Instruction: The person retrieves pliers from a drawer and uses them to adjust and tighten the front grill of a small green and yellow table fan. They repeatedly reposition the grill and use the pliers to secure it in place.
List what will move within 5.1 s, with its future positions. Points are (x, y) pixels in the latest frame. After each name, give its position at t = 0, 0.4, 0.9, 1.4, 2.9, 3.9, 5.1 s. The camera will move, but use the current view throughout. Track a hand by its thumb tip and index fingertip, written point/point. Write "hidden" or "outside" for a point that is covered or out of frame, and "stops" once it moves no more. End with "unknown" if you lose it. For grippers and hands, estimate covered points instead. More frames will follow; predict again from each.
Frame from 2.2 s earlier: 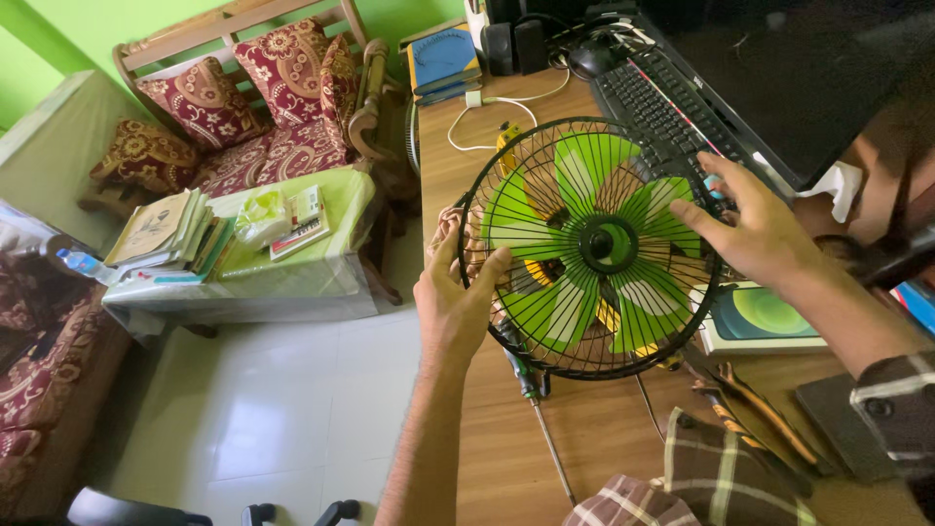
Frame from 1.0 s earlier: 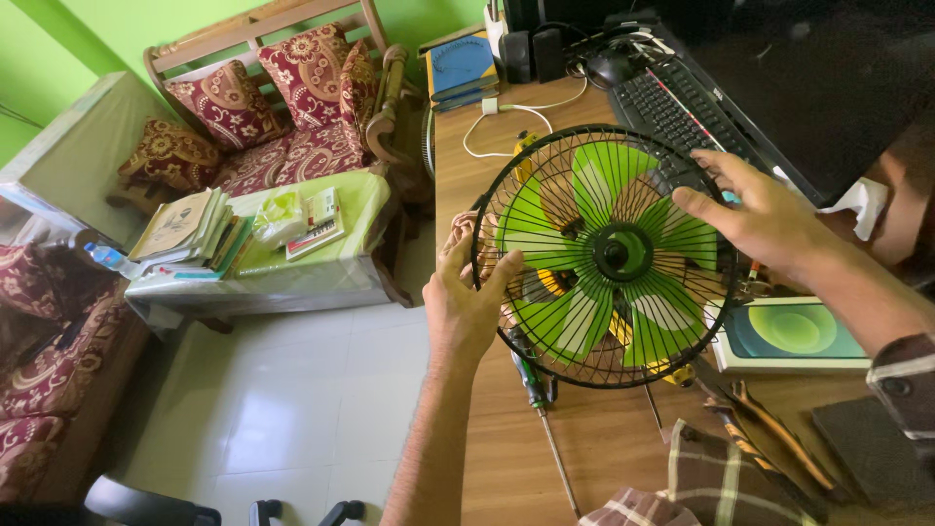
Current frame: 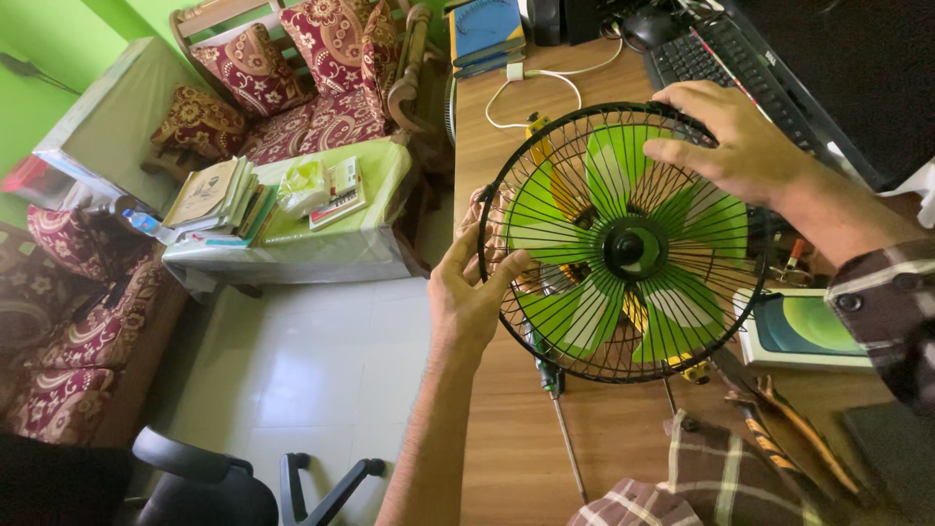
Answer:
bunch of orange and black pliers: (782, 424) (782, 424) (782, 424) (782, 424) (782, 424) (782, 424) (871, 452)
left hand: (523, 256)/(489, 223) (522, 254)/(486, 219) (519, 249)/(491, 214) (498, 240)/(486, 203) (509, 236)/(489, 199) (504, 236)/(484, 204) (662, 188)/(678, 83)
right hand: (654, 153)/(655, 105) (650, 183)/(655, 109) (658, 160)/(659, 114) (714, 114)/(669, 166) (691, 111)/(671, 118) (686, 99)/(661, 138) (835, 413)/(826, 441)

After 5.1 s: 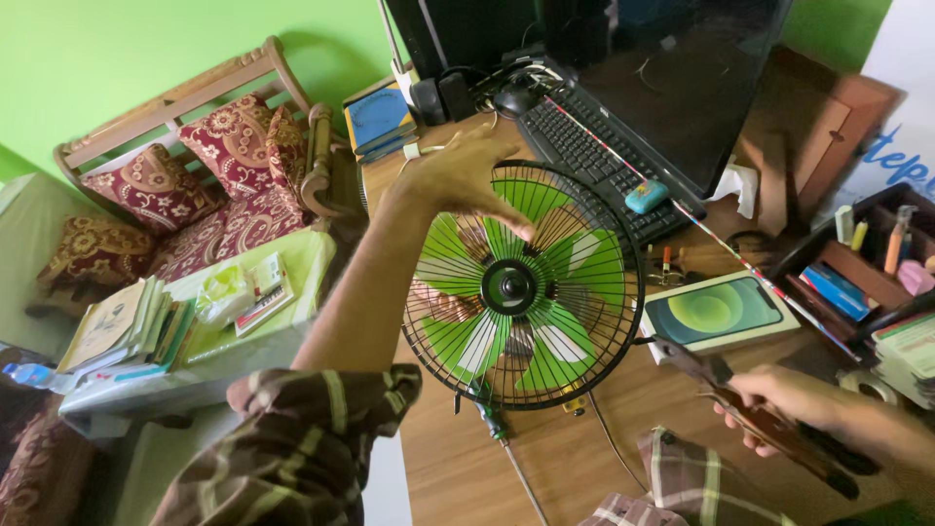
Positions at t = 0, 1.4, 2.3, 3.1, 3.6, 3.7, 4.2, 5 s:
green and yellow table fan with black wire grill: (519, 285) (543, 379) stops
bunch of orange and black pliers: (757, 413) (723, 399) (730, 393) (743, 308) (761, 238) (738, 247) (695, 230) (719, 236)
left hand: (525, 235)/(520, 153) (579, 435)/(543, 303) (590, 441)/(547, 312) (590, 443)/(545, 315) (590, 442)/(547, 314) (590, 441)/(549, 313) (594, 442)/(551, 314) (589, 451)/(571, 293)
right hand: (723, 389)/(727, 415) (693, 406)/(703, 418) (705, 373)/(730, 398) (701, 311)/(678, 295) (766, 148)/(745, 186) (717, 163)/(699, 196) (673, 141)/(667, 182) (668, 222)/(686, 237)

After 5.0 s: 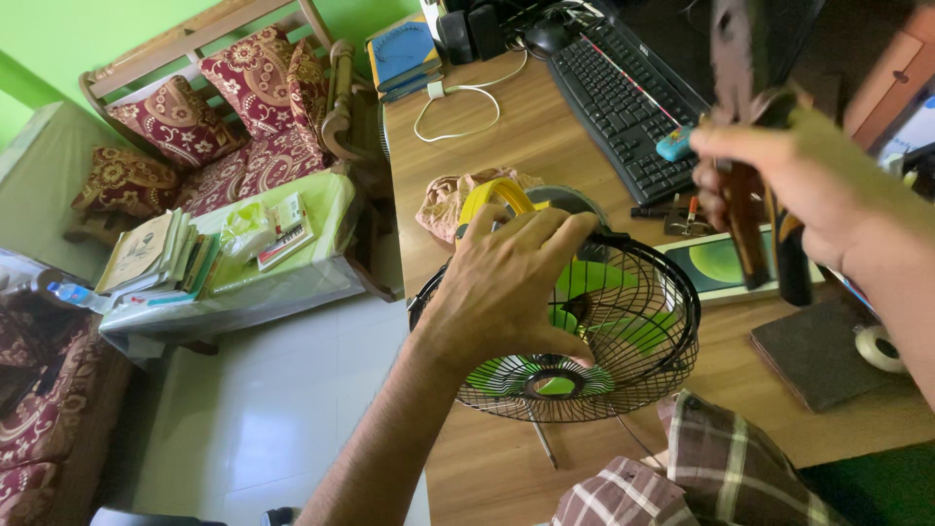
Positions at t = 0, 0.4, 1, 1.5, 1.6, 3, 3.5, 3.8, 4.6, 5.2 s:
bunch of orange and black pliers: (754, 161) (717, 327) (757, 355) stops
left hand: (592, 373)/(589, 220) (584, 370)/(591, 229) (585, 362)/(590, 228) (588, 365)/(601, 224) (586, 365)/(600, 225) (583, 375)/(616, 235) (616, 327)/(597, 235) (564, 242)/(557, 230) (590, 242)/(586, 236) (606, 242)/(603, 240)
right hand: (702, 153)/(719, 170) (677, 348)/(704, 326) (686, 296)/(685, 294) (661, 359)/(684, 296) (666, 356)/(693, 300) (672, 381)/(713, 337) (626, 369)/(667, 263) (613, 352)/(653, 268) (622, 266)/(622, 240) (640, 266)/(646, 252)

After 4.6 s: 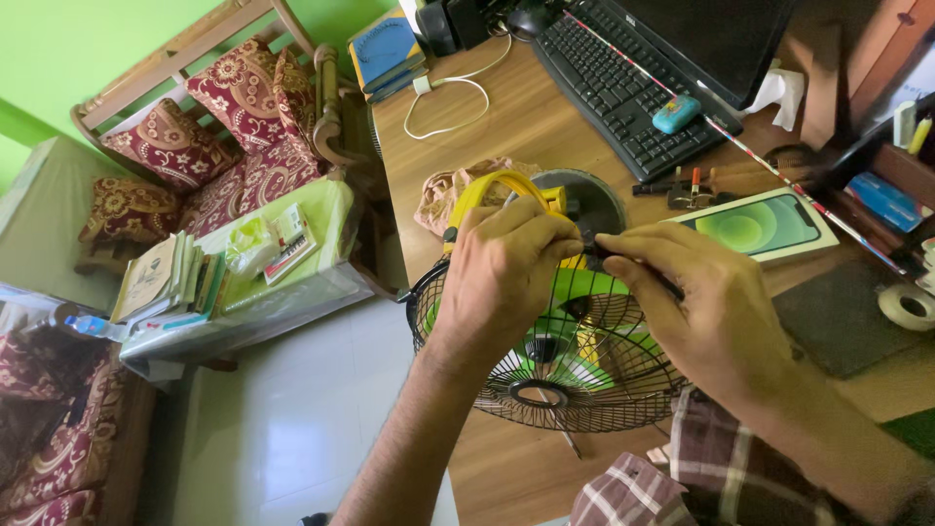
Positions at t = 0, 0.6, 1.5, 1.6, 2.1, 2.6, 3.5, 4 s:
green and yellow table fan with black wire grill: (549, 314) (555, 308) (561, 304) (563, 303) (568, 307) (563, 311) (542, 303) (556, 260)
left hand: (573, 242)/(568, 236) (590, 239)/(586, 238) (633, 278)/(615, 226) (634, 274)/(619, 234) (633, 269)/(608, 239) (624, 269)/(602, 248) (421, 258)/(391, 243) (445, 252)/(437, 247)
right hand: (608, 264)/(606, 236) (629, 260)/(634, 243) (590, 366)/(646, 251) (614, 364)/(637, 258) (660, 286)/(658, 266) (654, 288)/(642, 264) (596, 363)/(636, 247) (627, 250)/(649, 167)

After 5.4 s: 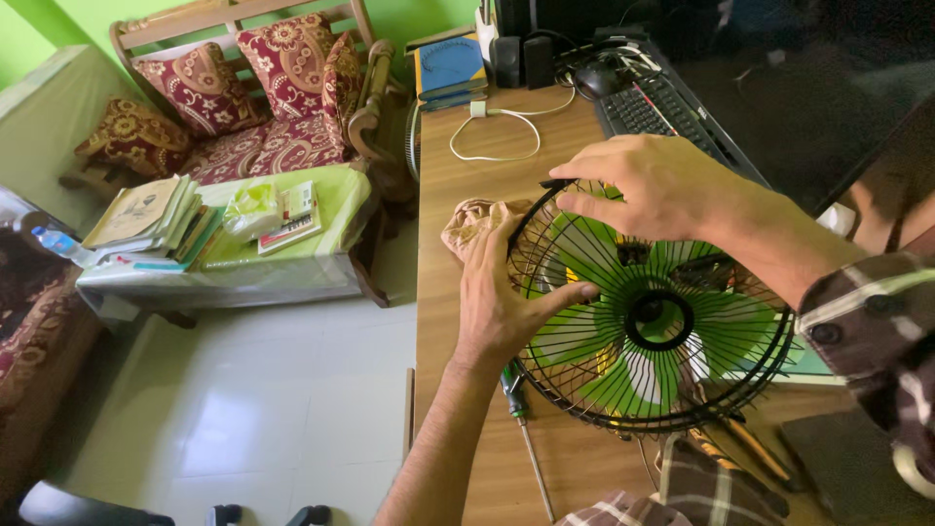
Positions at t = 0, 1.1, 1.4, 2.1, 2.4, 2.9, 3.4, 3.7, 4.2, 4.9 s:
green and yellow table fan with black wire grill: (646, 300) (642, 289) (644, 292) (648, 306) (651, 301) (647, 298) (637, 299) (637, 299) (635, 297) (632, 286)
left hand: (594, 296)/(518, 215) (594, 286)/(528, 204) (590, 287)/(521, 206) (591, 304)/(532, 214) (592, 297)/(534, 215) (538, 210)/(543, 201) (532, 199)/(556, 220) (531, 200)/(548, 231) (529, 200)/(544, 206) (512, 207)/(543, 209)
right hand: (564, 207)/(559, 176) (570, 233)/(546, 182) (562, 243)/(536, 189) (547, 247)/(545, 209) (574, 182)/(563, 184) (578, 180)/(560, 187) (555, 194)/(551, 195) (556, 195)/(554, 196) (556, 194)/(556, 191) (536, 306)/(532, 204)

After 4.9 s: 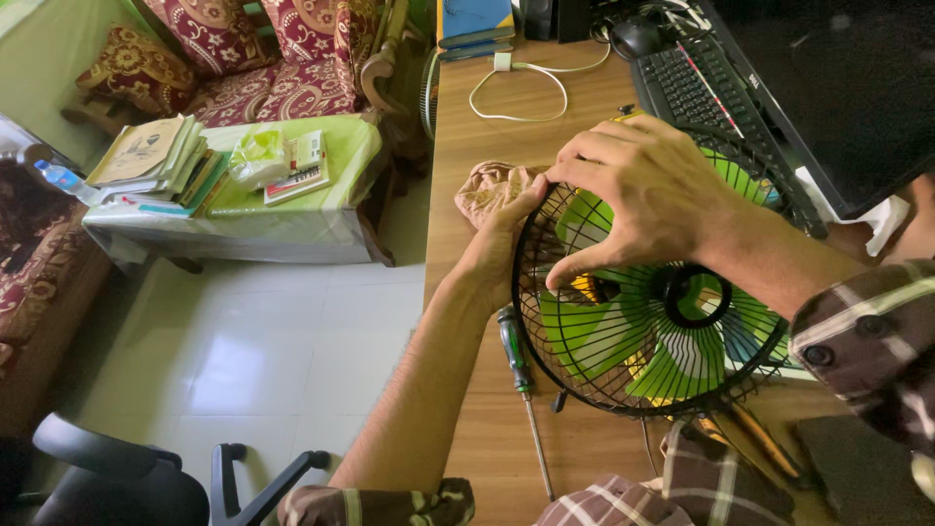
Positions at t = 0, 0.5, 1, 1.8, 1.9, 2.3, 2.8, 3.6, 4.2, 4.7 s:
green and yellow table fan with black wire grill: (662, 275) (658, 269) (650, 267) (651, 277) (650, 277) (645, 277) (638, 268) (644, 271) (635, 276) (637, 280)
left hand: (538, 178)/(571, 182) (525, 179)/(553, 179) (523, 174)/(526, 180) (580, 257)/(528, 186) (576, 258)/(526, 190) (515, 233)/(515, 205) (513, 359)/(521, 350) (544, 416)/(531, 378) (511, 403)/(517, 381) (520, 399)/(524, 383)
right hand: (556, 289)/(561, 177) (537, 279)/(548, 168) (716, 107)/(717, 107) (710, 220)/(709, 146) (707, 223)/(707, 148) (719, 194)/(716, 149) (805, 268)/(760, 271) (790, 357)/(760, 362) (777, 371)/(767, 363) (711, 413)/(751, 417)

